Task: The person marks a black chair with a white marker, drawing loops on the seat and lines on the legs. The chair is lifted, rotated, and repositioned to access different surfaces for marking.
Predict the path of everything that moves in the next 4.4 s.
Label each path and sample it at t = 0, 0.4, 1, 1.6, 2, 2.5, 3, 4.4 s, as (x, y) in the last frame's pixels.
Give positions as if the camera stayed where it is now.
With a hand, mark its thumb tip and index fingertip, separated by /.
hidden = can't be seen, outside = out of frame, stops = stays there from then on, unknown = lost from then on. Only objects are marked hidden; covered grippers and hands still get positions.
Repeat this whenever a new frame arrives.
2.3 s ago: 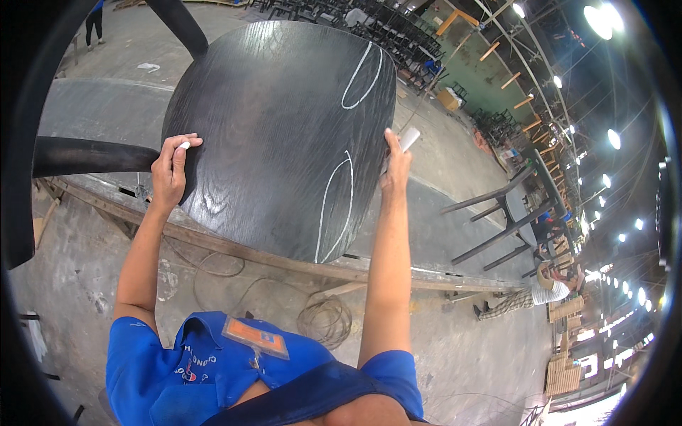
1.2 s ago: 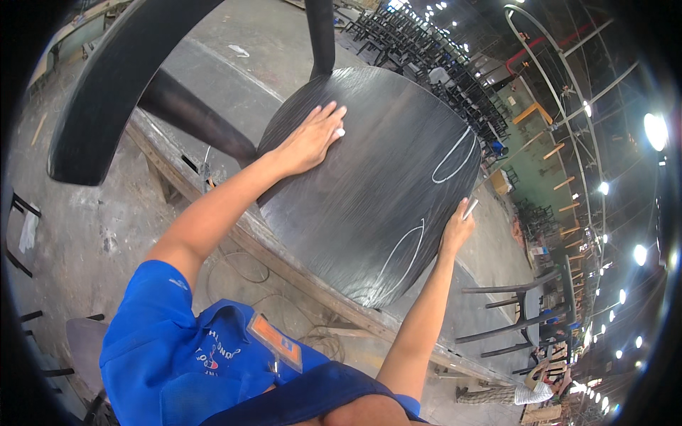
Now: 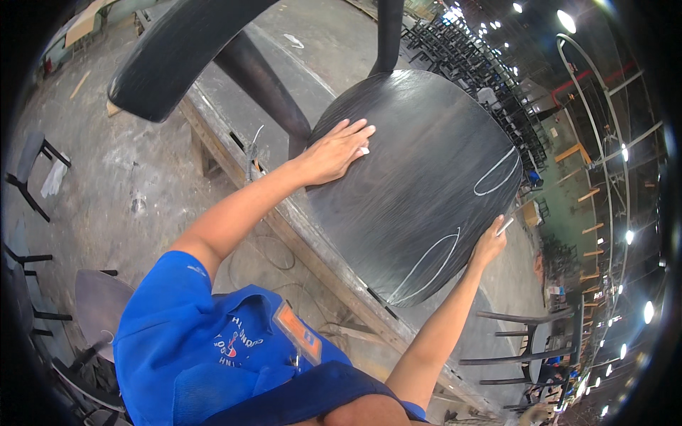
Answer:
black wooden chair: (410, 181) (415, 179) (410, 177) (407, 177) (409, 173) (408, 164) (398, 166) (396, 152)
white chalk marker: (363, 151) (350, 174) (372, 164) (421, 90) (403, 132) (272, 143) (370, 86) (231, 119)
folded pale sandpaper: (504, 227) (506, 222) (504, 220) (500, 225) (503, 215) (502, 201) (494, 208) (493, 193)
left hand: (361, 153)/(371, 132) (349, 170)/(352, 159) (373, 161)/(366, 155) (420, 93)/(419, 78) (396, 133)/(398, 121) (272, 144)/(275, 140) (371, 87)/(370, 81) (226, 111)/(227, 104)
right hand: (502, 216)/(490, 228) (503, 212)/(490, 226) (500, 210)/(486, 226) (497, 212)/(482, 226) (497, 205)/(484, 221) (495, 190)/(483, 207) (491, 195)/(476, 212) (488, 181)/(475, 193)

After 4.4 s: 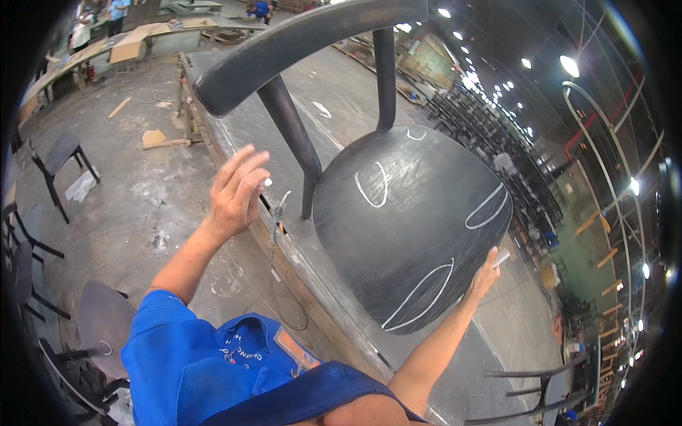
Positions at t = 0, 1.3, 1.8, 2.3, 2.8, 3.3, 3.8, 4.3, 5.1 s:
black wooden chair: (410, 224) (405, 213) (404, 209) (429, 228) (474, 226) (477, 210) (480, 211) (480, 208) (472, 203)
white chalk marker: (266, 183) (261, 141) (316, 162) (350, 177) (409, 173) (391, 208) (355, 222) (340, 230) (335, 198)
folded pale sandpaper: (501, 258) (490, 243) (461, 293) (430, 333) (490, 328) (509, 285) (511, 275) (502, 287) (507, 297)
left hand: (262, 176)/(264, 170) (268, 141)/(271, 134) (323, 140)/(329, 148) (349, 173)/(354, 180) (411, 175)/(410, 177) (390, 208)/(387, 204) (353, 223)/(350, 221) (339, 230)/(337, 226) (334, 197)/(333, 197)
right hand: (495, 247)/(484, 260) (489, 234)/(478, 239) (444, 272)/(439, 269) (431, 326)/(426, 319) (488, 317)/(481, 322) (505, 278)/(500, 285) (506, 270)/(503, 279) (499, 281)/(498, 287) (504, 289)/(504, 293)

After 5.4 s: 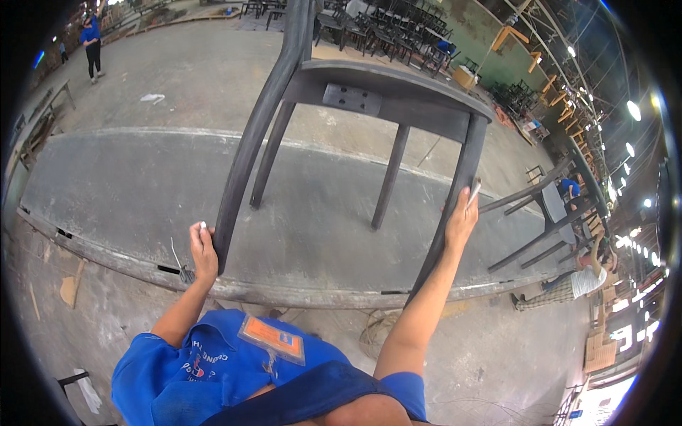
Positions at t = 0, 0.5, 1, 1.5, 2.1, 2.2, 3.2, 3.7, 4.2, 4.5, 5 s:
black wooden chair: (384, 101) (376, 124) (370, 104) (372, 97) (359, 91) (359, 84) (343, 79) (347, 74) (384, 101) (391, 117) (364, 130)
white chalk marker: (202, 226) (197, 241) (187, 222) (182, 253) (233, 274) (232, 264) (244, 195) (237, 198) (296, 248) (348, 287) (325, 307)
folded pale sandpaper: (473, 195) (466, 239) (471, 182) (464, 141) (459, 122) (461, 126) hidden hidden (456, 134) (439, 157) (402, 232)
left hand: (203, 228)/(205, 225) (197, 242)/(202, 244) (188, 226)/(190, 221) (182, 251)/(187, 249) (233, 270)/(233, 266) (234, 259)/(235, 255) (254, 200)/(251, 195) (249, 196)/(244, 195) (285, 284)/(283, 280) (346, 289)/(350, 283) (323, 309)/(330, 306)
right hand: (466, 190)/(470, 185) (461, 229)/(465, 222) (463, 179)/(464, 174) (454, 139)/(447, 146) (448, 123)/(446, 132) (451, 126)/(449, 134) (480, 141)/(471, 159) (475, 135)/(468, 147) (441, 138)/(436, 145) (429, 162)/(424, 150) (401, 238)/(388, 217)

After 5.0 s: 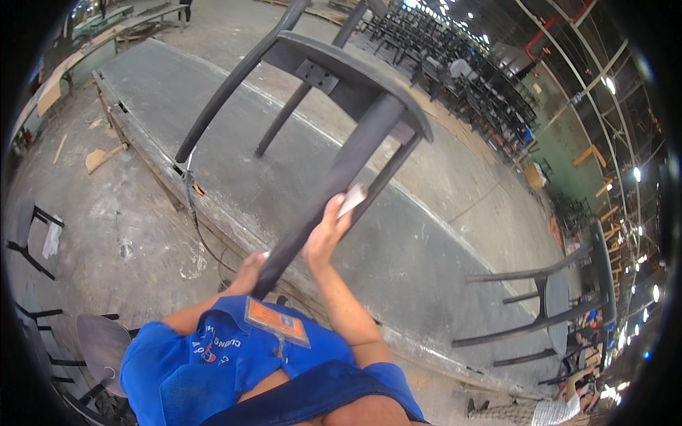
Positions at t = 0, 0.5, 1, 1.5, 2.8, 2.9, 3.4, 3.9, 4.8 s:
black wooden chair: (346, 91) (319, 110) (385, 135) (413, 101) (423, 96) (421, 92) (412, 87) (423, 88) (419, 81)
white chalk marker: (265, 256) (176, 259) (213, 206) (228, 163) (413, 187) (434, 190) hidden hidden hidden
air blow gun with hose: (189, 179) (189, 179) (189, 179) (189, 179) (189, 179) (189, 179) (189, 179) (200, 191) (334, 76)
folded pale sandpaper: (352, 199) (384, 194) (462, 265) (480, 214) (466, 199) (464, 200) (473, 194) (481, 189) (468, 174)
left hand: (262, 255)/(271, 259) (171, 259)/(176, 256) (206, 202)/(213, 205) (225, 164)/(229, 164) (410, 187)/(409, 189) (429, 189)/(429, 191) (372, 227)/(373, 231) (205, 196)/(195, 199) (346, 94)/(335, 96)
right hand: (344, 198)/(348, 183) (381, 193)/(366, 189) (456, 258)/(438, 254) (472, 203)/(460, 214) (441, 189)/(434, 192) (439, 190)/(433, 192) (447, 188)/(443, 188) (461, 177)/(456, 184) (444, 164)/(443, 172)

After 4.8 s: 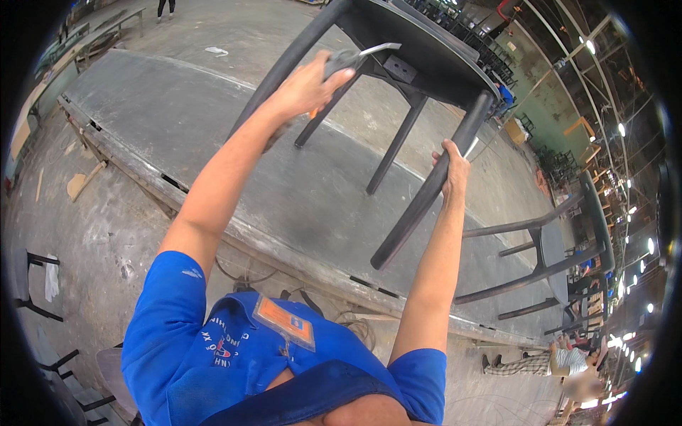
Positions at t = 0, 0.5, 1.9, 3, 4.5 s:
black wooden chair: (416, 59) (421, 68) (423, 83) (398, 50) (412, 59)
air blow gun with hose: (341, 63) (327, 148) (274, 275) (180, 196) (184, 187)
folded pale sandpaper: (471, 147) (466, 138) (464, 111) (467, 119) (453, 130)
left hand: (356, 81)/(339, 82) (339, 177)/(327, 156) (280, 283)/(277, 276) (186, 197)/(183, 203) (423, 135)/(427, 128)
right hand: (447, 140)/(445, 146) (442, 131)/(438, 139) (436, 104)/(437, 108) (443, 113)/(440, 120) (426, 125)/(420, 129)

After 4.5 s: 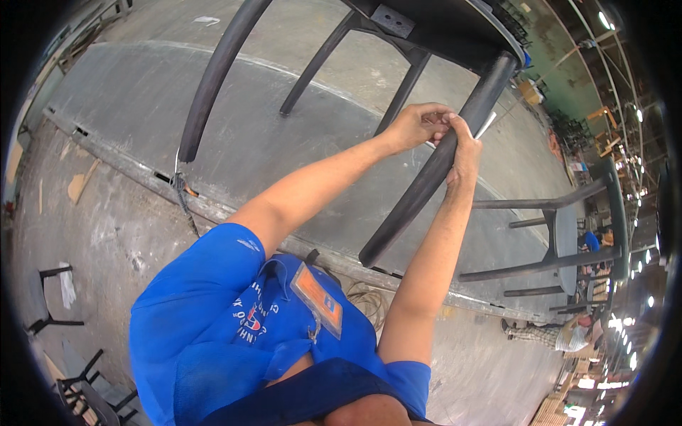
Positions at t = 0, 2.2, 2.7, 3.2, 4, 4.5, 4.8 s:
black wooden chair: (437, 30) hidden (388, 88) (409, 20) (406, 4) (430, 19) (434, 15)
white chalk marker: hidden hidden (300, 68) (314, 81) (274, 206) (470, 61) hidden
folded pale sandpaper: (485, 125) hidden hidden (466, 93) (453, 72) (420, 59) (412, 63)
left hand: (447, 126)/(452, 115) (303, 69)/(307, 67) (299, 70)/(298, 67) (313, 84)/(310, 78) (274, 208)/(276, 205) (459, 54)/(473, 53) (431, 60)/(432, 58)

